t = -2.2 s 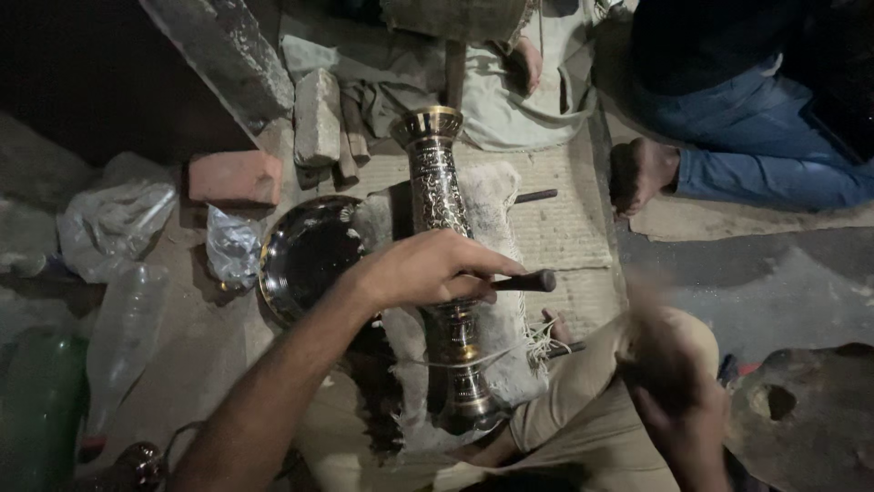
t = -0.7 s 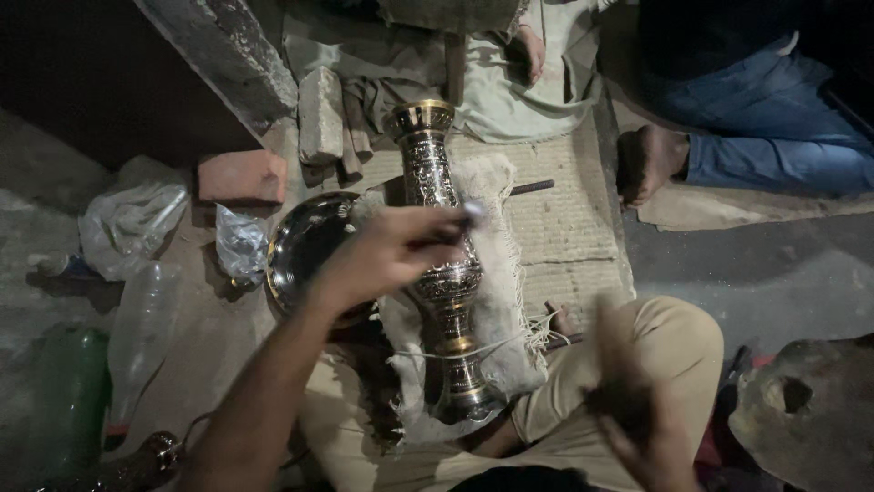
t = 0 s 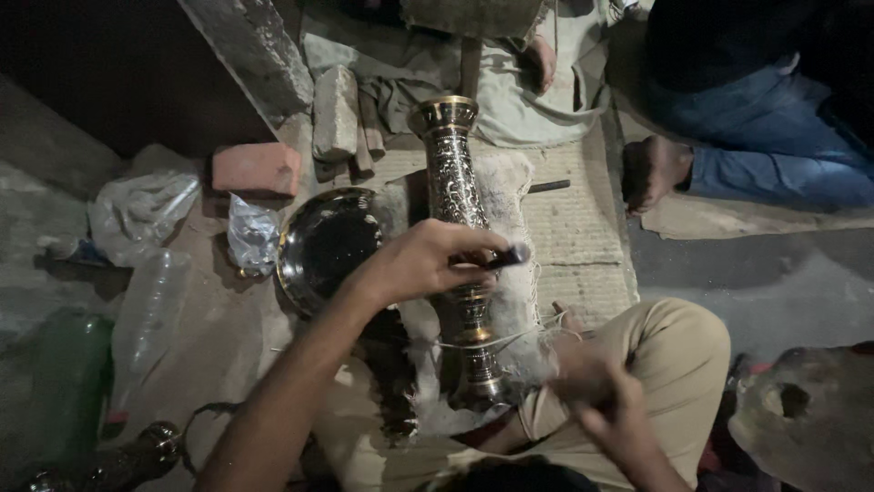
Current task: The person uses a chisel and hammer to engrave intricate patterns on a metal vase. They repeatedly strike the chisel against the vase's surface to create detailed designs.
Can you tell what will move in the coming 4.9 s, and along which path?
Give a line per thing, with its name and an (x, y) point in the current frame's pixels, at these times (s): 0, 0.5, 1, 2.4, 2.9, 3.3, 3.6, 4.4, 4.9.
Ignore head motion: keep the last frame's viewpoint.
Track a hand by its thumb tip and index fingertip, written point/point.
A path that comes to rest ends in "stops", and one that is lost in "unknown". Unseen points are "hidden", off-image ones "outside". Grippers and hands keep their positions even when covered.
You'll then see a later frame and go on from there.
dark metal chisel: (500, 258) (500, 270) (496, 272) (512, 274) (525, 280) stops
wooden mallet stick: (574, 376) (645, 342) (656, 333) (688, 344) (675, 351) (722, 359) (615, 339) (651, 364) (615, 352)
left hand: (489, 281)/(510, 245) (478, 283)/(507, 257) (473, 284)/(502, 258) (484, 284)/(517, 264) (498, 290)/(531, 273) (505, 291)/(537, 271) (503, 291)/(533, 276) stops
right hand: (560, 391)/(571, 354) (598, 358)/(629, 321) (608, 350)/(639, 326) (621, 369)/(658, 332) (621, 387)/(665, 362) (610, 378)/(647, 356) (602, 378)/(623, 351) (595, 376)/(622, 360) (606, 390)/(641, 348)

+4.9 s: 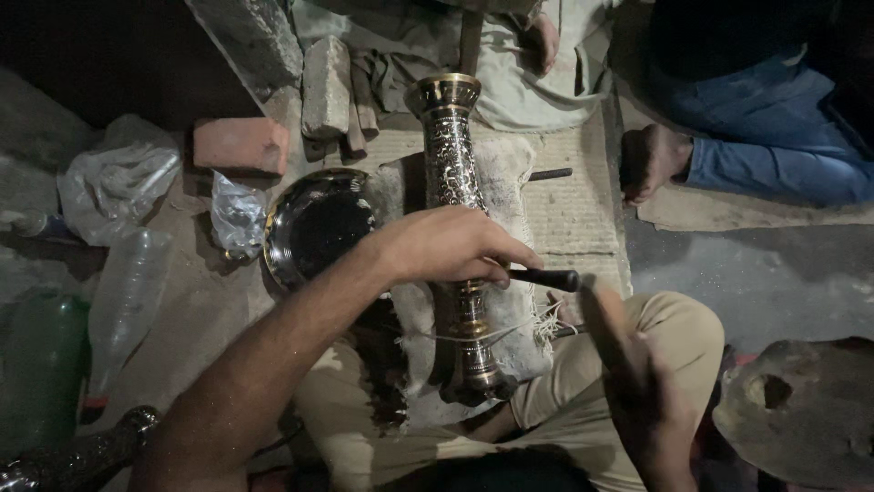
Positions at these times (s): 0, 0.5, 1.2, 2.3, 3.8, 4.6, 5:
dark metal chisel: (538, 276) (554, 283) (437, 241) (373, 287) (488, 260) (487, 261) (497, 254)
wooden mallet stick: (619, 348) (659, 370) (568, 403) (488, 459) (627, 278) (619, 285) (634, 277)
engraved black and brass vase: (455, 201) (455, 201) (455, 201) (464, 246) (454, 202) stops
left hand: (506, 288)/(539, 271) (522, 290)/(555, 278) (446, 269)/(457, 234) (400, 317)/(389, 291) (480, 279)/(500, 247) (475, 279)/(502, 246) (489, 277)/(510, 240)
right hand: (608, 387)/(646, 345) (600, 387)/(628, 372) (571, 430)/(579, 390) (510, 435)/(487, 424) (643, 319)/(658, 270) (642, 316)/(672, 278) (668, 331)/(686, 286)

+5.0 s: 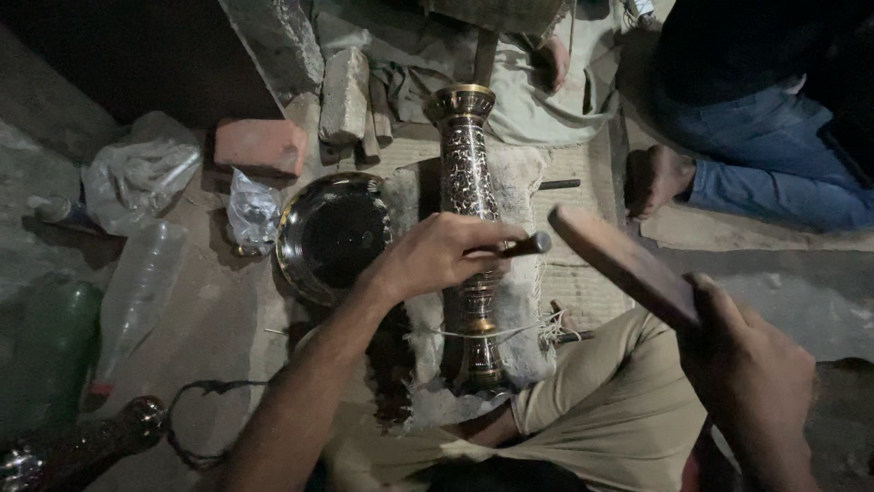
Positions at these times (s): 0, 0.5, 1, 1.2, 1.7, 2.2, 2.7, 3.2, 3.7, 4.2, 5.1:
dark metal chisel: (516, 247) (541, 248) (540, 251) (540, 251) (543, 251) (553, 247) (561, 252) (571, 256) stops
wooden mallet stick: (642, 277) (684, 317) (672, 291) (632, 286) (671, 301) (654, 304) (648, 311) (662, 327) (664, 332) (630, 323) (677, 342)
left hand: (508, 268)/(529, 234) (522, 265)/(548, 232) (513, 268)/(544, 243) (514, 267)/(548, 241) (516, 270)/(550, 240) (520, 261)/(564, 235) (528, 265)/(561, 241) (543, 274)/(572, 248) (541, 272)/(565, 249) (539, 272)/(568, 249) (537, 268)/(575, 246)
right hand: (674, 329)/(692, 287) (650, 331)/(671, 299) (655, 330)/(675, 290) (650, 328)/(676, 289) (654, 339)/(679, 303) (664, 352)/(693, 313) (641, 354)/(667, 322) (627, 376)/(669, 337) (621, 361)/(664, 332) (613, 370)/(646, 338) (616, 375)/(646, 343)

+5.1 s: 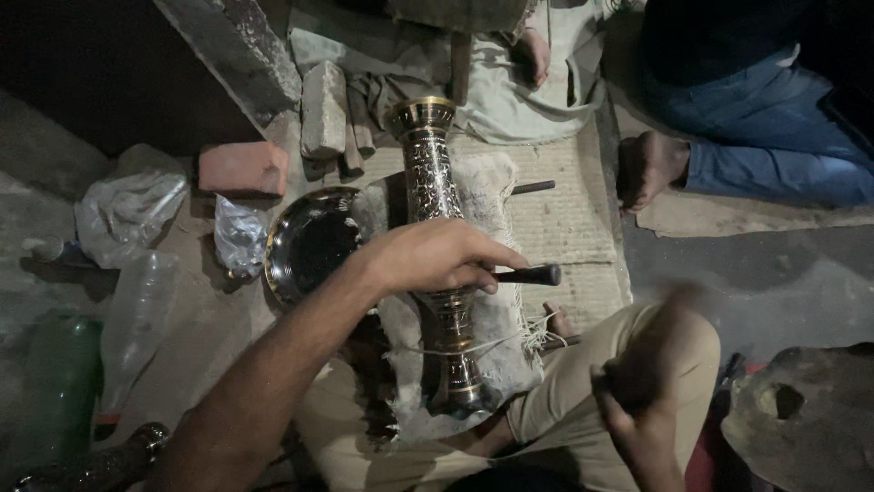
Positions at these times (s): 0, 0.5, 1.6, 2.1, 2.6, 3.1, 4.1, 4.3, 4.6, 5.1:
dark metal chisel: (522, 276) (532, 272) (364, 288) (391, 273) (381, 278) (382, 281) (379, 284) (412, 280) (417, 276) (409, 293)
wooden mallet stick: (655, 348) (610, 336) (474, 460) (547, 266) (486, 228) (463, 237) (528, 210) (553, 227) (561, 208) (499, 242)
engraved black and brass vase: (436, 213) (436, 213) (443, 254) (391, 271) stops
left hand: (491, 290)/(529, 264) (501, 285)/(537, 261) (396, 308)/(379, 281) (419, 278)/(404, 271) (416, 280)/(400, 270) (411, 280)/(396, 269) (411, 286)/(392, 274) (433, 282)/(414, 269) (438, 279)/(416, 260) (428, 280)/(413, 269)
right hand: (596, 385)/(624, 351) (607, 391)/(631, 350) (509, 439)/(482, 427) (563, 317)/(573, 279) (581, 217)/(525, 168) (549, 224)/(474, 178) (627, 223)/(569, 156) (615, 232)/(551, 186) (616, 234)/(577, 172) (572, 252)/(519, 183)

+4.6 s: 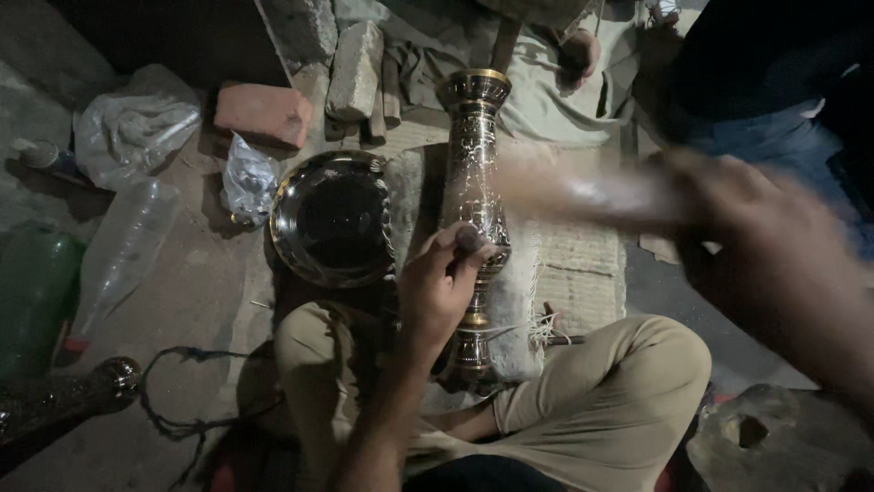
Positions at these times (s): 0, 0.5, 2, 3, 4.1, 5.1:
dark metal chisel: (468, 242) (455, 258) (469, 244) (506, 219) (544, 272) (544, 272)
wooden mallet stick: (635, 198) (575, 219) (614, 214) (648, 305) (660, 364) (625, 348)
left hand: (489, 248)/(470, 226) (475, 249)/(464, 234) (488, 248)/(474, 226) (500, 248)/(509, 205) (508, 279)/(542, 269) (505, 275)/(539, 270)
right hand: (686, 233)/(664, 164) (647, 241)/(615, 161) (697, 210)/(667, 171) (630, 386)/(666, 332) (596, 378)/(660, 352) (601, 375)/(636, 337)

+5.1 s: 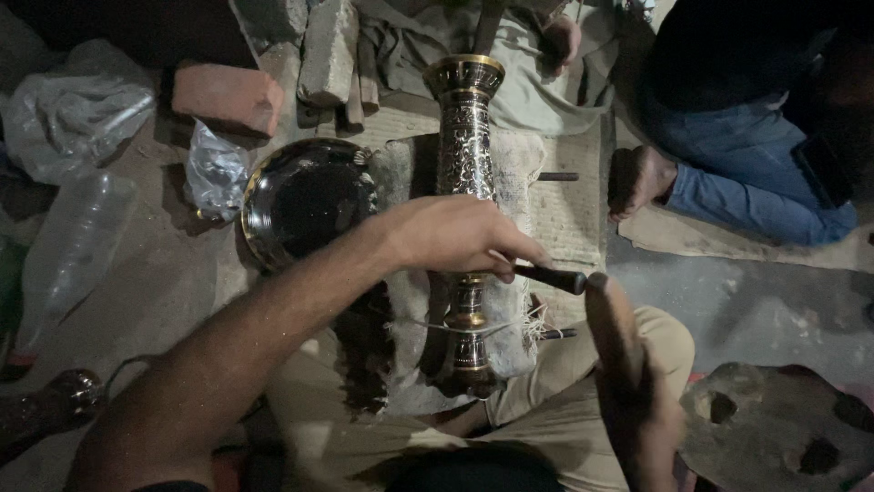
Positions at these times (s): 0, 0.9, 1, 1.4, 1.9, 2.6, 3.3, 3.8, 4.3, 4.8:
dark metal chisel: (546, 276) (560, 277) (535, 240) (407, 242) (437, 246) (427, 249) (431, 249) (429, 236) (433, 258) (491, 210)
wooden mallet stick: (621, 348) (616, 342) (632, 370) (470, 444) (608, 242) (550, 199) (548, 204) (549, 190) (551, 213) (631, 264)
engraved black and brass vase: (466, 189) (466, 189) (466, 189) (475, 227) (469, 237) stops
left hand: (506, 280)/(541, 274) (524, 280)/(563, 273) (511, 253)/(545, 239) (438, 268)/(419, 240) (467, 253)/(448, 235) (465, 248)/(445, 234) (463, 246)/(443, 236) (462, 246)/(449, 241) (463, 255)/(445, 243) (501, 245)/(509, 187)
right hand: (598, 376)/(633, 337) (603, 387)/(634, 362) (595, 401)/(622, 373) (507, 420)/(486, 409) (641, 266)/(626, 220) (666, 187)/(582, 139) (646, 186)/(557, 142) (634, 191)/(593, 135) (659, 204)/(596, 156) (616, 337)/(650, 286)

